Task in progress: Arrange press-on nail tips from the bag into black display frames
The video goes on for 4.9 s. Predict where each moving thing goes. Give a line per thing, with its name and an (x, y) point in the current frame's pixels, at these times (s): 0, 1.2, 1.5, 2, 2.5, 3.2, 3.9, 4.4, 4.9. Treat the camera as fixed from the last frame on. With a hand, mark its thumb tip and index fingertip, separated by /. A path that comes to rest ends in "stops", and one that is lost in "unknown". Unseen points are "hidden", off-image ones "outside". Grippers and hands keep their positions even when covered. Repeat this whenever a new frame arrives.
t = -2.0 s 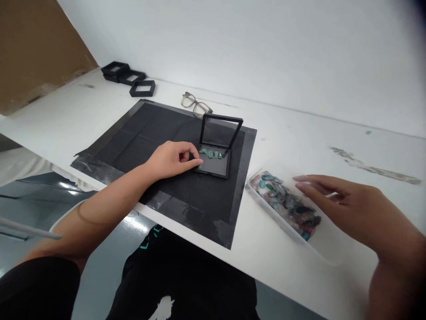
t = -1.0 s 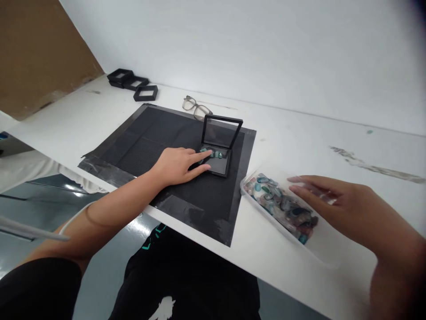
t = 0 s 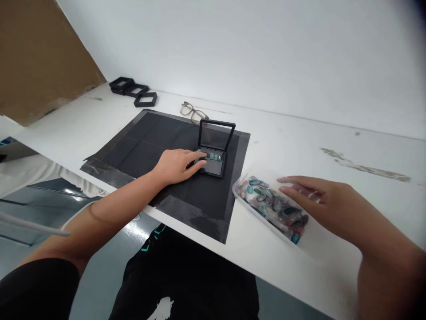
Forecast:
clear plastic box of nail tips: (274, 207) (279, 219) (279, 220) (281, 221) (283, 223) (260, 217) (256, 219) (284, 207) hidden
dark green glossy nail tip: hidden hidden hidden hidden hidden hidden hidden (241, 165) (235, 179)
left hand: (204, 162)/(204, 155) (200, 150)/(203, 144) (198, 153)/(199, 150) (199, 155)/(196, 148) (198, 161)/(195, 158) (251, 203)/(250, 192) (260, 190)/(253, 191) (244, 163)/(235, 170) (237, 178)/(224, 182)
right hand: (279, 189)/(279, 184) (279, 192)/(279, 188) (279, 191)/(278, 188) (281, 193)/(280, 190) (280, 194)/(279, 193) (285, 182)/(286, 201) (283, 182)/(292, 203) (305, 187)/(307, 187) unknown

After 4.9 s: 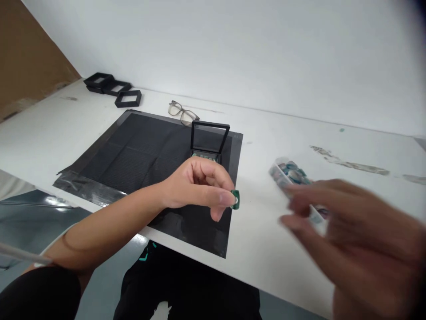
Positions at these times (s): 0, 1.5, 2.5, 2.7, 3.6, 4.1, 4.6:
clear plastic box of nail tips: hidden (297, 188) (297, 188) (297, 188) (291, 225) (286, 211) (275, 202)
dark green glossy nail tip: (236, 199) (201, 169) (199, 164) stops
left hand: (239, 201)/(223, 201) (186, 176)/(190, 164) (192, 181)/(192, 166) (194, 183)/(195, 165) (273, 238)/(276, 215) (274, 246)/(264, 226) (255, 229)/(252, 209)

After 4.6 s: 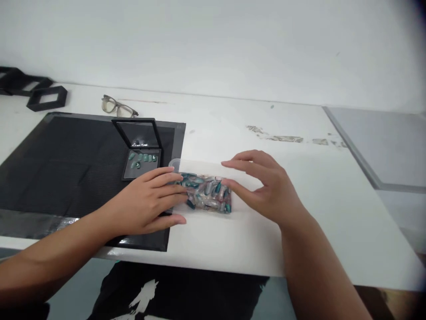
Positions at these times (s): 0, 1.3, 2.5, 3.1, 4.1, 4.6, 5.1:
clear plastic box of nail tips: (202, 190) (173, 208) stops
left hand: (185, 219)/(188, 200) (171, 242)/(169, 215) (170, 200)/(162, 202) (170, 199)/(174, 192) (181, 232)/(165, 205) (168, 212)/(171, 201) (167, 211)/(173, 201)
right hand: (227, 178)/(222, 168) (199, 197)/(192, 201) (193, 198)/(188, 194) (194, 199)/(189, 191) (193, 199)/(190, 190) (192, 201)/(195, 199) (195, 192)/(199, 200)

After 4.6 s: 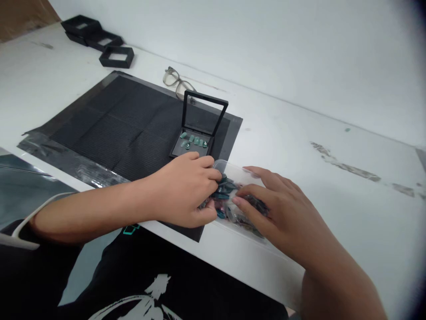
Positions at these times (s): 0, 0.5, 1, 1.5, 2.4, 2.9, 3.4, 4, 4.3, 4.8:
left hand: (213, 202)/(212, 192) (233, 202)/(236, 194) (232, 203)/(251, 218) (234, 218)/(213, 187) (234, 247)/(214, 193) (240, 212)/(242, 202) (242, 203)/(265, 214) (243, 195)/(253, 196) (241, 187)/(247, 185) (243, 193)/(249, 190)
right hand: (240, 200)/(238, 198) (252, 192)/(245, 202) (251, 192)/(243, 201) (230, 204)/(220, 186) (232, 205)/(228, 194) (241, 199)/(235, 187) (247, 199)/(235, 186) (222, 206)/(217, 178) (224, 202)/(216, 189) (242, 198)/(231, 197)

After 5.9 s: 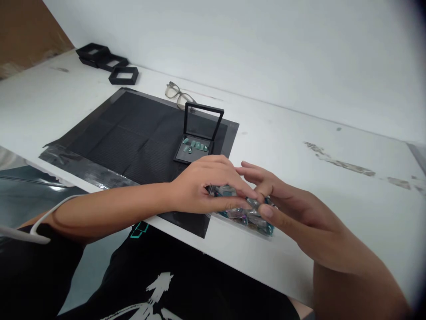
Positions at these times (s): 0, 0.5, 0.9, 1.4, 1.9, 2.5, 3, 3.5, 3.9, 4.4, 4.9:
pale green nail tip: hidden (248, 219) (248, 228) (247, 223) (247, 217) (249, 215) (251, 211) (253, 209) (252, 207) (282, 200) (249, 201)
left hand: (254, 210)/(256, 199) (251, 220)/(240, 217) (246, 230)/(233, 224) (246, 224)/(228, 224) (250, 225)/(230, 219) (253, 224)/(241, 213) (255, 222)/(246, 213) (252, 219)/(247, 210) (257, 220)/(245, 211) (251, 218)/(242, 205) (256, 213)/(254, 199)
right hand: (256, 207)/(250, 209) (281, 179)/(280, 184) (278, 175)/(279, 173) (263, 183)/(265, 185) (251, 219)/(256, 215) (254, 213)/(257, 213) (255, 208)/(259, 205) (256, 206)/(259, 200) (257, 203)/(254, 202) (274, 200)/(285, 192) (257, 201)/(250, 203)

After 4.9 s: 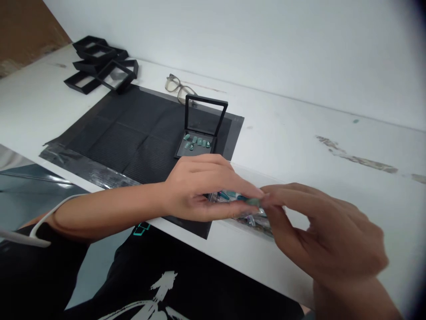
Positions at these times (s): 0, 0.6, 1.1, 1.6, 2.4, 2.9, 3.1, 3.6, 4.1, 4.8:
open black hinged display frame: (201, 132) (201, 132) (201, 132) (201, 132) (201, 132) (201, 132) (175, 128) (191, 143) stops
clear plastic box of nail tips: (246, 204) (255, 208) (282, 171) stops
pale green nail tip: (255, 203) hidden hidden (236, 198) (253, 189) (217, 159) (201, 156) (215, 171) (211, 171) (210, 171)
left hand: (263, 217)/(261, 202) (250, 205)/(245, 215) unknown
right hand: (264, 203)/(256, 205) (263, 181)/(270, 162) unknown

